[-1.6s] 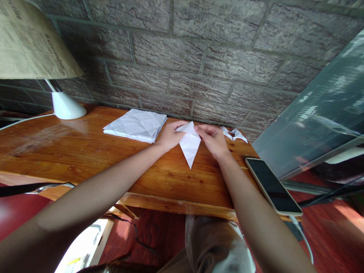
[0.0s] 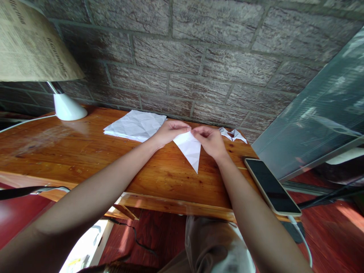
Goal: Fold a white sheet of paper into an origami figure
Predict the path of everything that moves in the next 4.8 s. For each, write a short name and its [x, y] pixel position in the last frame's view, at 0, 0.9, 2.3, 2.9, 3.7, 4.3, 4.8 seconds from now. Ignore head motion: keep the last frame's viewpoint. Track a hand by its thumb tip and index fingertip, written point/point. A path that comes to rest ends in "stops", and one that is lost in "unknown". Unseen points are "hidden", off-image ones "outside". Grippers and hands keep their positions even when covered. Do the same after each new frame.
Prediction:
white folded origami paper: [191, 148] [191, 145] [192, 151] [190, 145] [191, 142] [190, 142] [190, 139]
left hand: [192, 129]/[191, 129] [191, 126]/[192, 127] [194, 130]/[193, 134] [189, 125]/[187, 129] [191, 131]/[185, 131] [191, 131]/[184, 132] [190, 129]/[186, 125]

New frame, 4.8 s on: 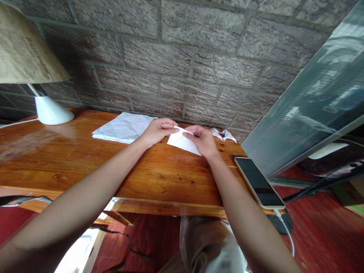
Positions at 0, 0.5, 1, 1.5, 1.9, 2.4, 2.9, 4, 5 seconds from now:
left hand: [181, 131]/[177, 127] [181, 128]/[177, 127] [179, 126]/[175, 122] [180, 125]/[176, 124] [184, 136]/[181, 135] [181, 127]/[178, 127] [183, 128]/[180, 127] [185, 130]/[180, 131] [186, 131]/[182, 131]
right hand: [182, 133]/[185, 131] [182, 132]/[184, 131] [181, 133]/[184, 132] [184, 130]/[187, 130] [183, 132]/[184, 133] [188, 127]/[191, 126] [188, 129]/[188, 129] [187, 130]/[185, 130] [185, 131]/[184, 130]

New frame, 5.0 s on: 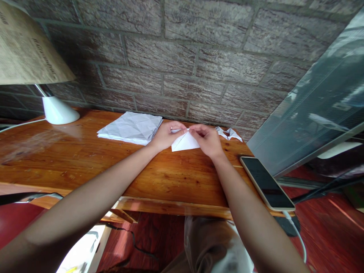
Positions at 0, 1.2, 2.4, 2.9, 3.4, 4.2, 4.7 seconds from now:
white folded origami paper: [184, 142] [187, 142] [189, 138] [189, 136] [188, 139] [190, 142] [186, 132]

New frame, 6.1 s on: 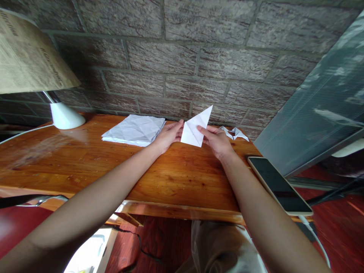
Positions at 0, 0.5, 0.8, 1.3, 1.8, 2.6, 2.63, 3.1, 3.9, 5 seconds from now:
white folded origami paper: [195, 129] [196, 129] [195, 134] [197, 134] [197, 134] [198, 134] [198, 134] [195, 130] [194, 130] [185, 127]
left hand: [186, 119]/[187, 127] [189, 123]/[189, 123] [191, 126]/[190, 125] [191, 125]/[192, 125] [194, 127]/[192, 128] [196, 134]/[191, 139] [196, 134]/[191, 139] [193, 129]/[191, 133] [194, 135]/[193, 125] [190, 131]/[187, 127]
right hand: [195, 127]/[196, 126] [196, 126]/[196, 126] [190, 133]/[191, 131] [191, 132]/[192, 128] [191, 130]/[192, 126] [193, 127]/[194, 128] [193, 127]/[194, 128] [201, 121]/[201, 125] [199, 122]/[198, 126] [189, 134]/[195, 133]

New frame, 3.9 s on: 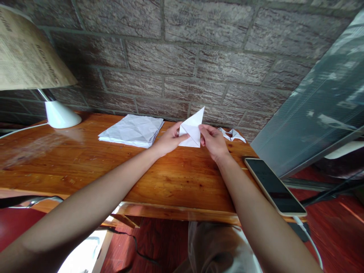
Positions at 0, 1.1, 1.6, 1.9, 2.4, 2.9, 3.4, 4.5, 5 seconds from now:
white folded origami paper: [192, 130] [183, 128] [179, 127] [180, 128] [182, 132] [182, 135] [182, 134] [184, 138] [184, 139]
left hand: [192, 136]/[191, 126] [188, 131]/[185, 128] [182, 122]/[182, 124] [182, 123]/[184, 116] [186, 128]/[189, 121] [189, 133]/[192, 127] [190, 133]/[191, 126] [190, 135]/[191, 131] [190, 135]/[190, 132]
right hand: [197, 123]/[196, 127] [187, 135]/[193, 134] [187, 136]/[187, 134] [187, 136]/[188, 133] [188, 131]/[190, 136] [187, 129]/[190, 141] [187, 131]/[190, 138] [189, 130]/[191, 140] [188, 131]/[189, 136]

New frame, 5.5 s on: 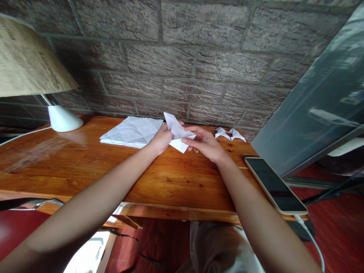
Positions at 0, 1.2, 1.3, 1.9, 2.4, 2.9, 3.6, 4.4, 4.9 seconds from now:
white folded origami paper: [179, 133] [186, 139] [185, 139] [183, 136] [184, 134] [183, 136] [191, 136] [187, 134] [183, 135]
left hand: [183, 129]/[183, 124] [187, 135]/[185, 134] [188, 134]/[187, 132] [187, 129]/[186, 128] [188, 129]/[185, 128] [186, 130]/[184, 127] [189, 134]/[187, 131] [191, 134]/[186, 121] [183, 124]/[183, 132]
right hand: [183, 138]/[184, 131] [190, 134]/[192, 134] [190, 134]/[192, 134] [186, 136]/[187, 130] [188, 133]/[191, 136] [186, 135]/[188, 132] [194, 127]/[195, 127] [189, 130]/[192, 136] [186, 132]/[190, 138]

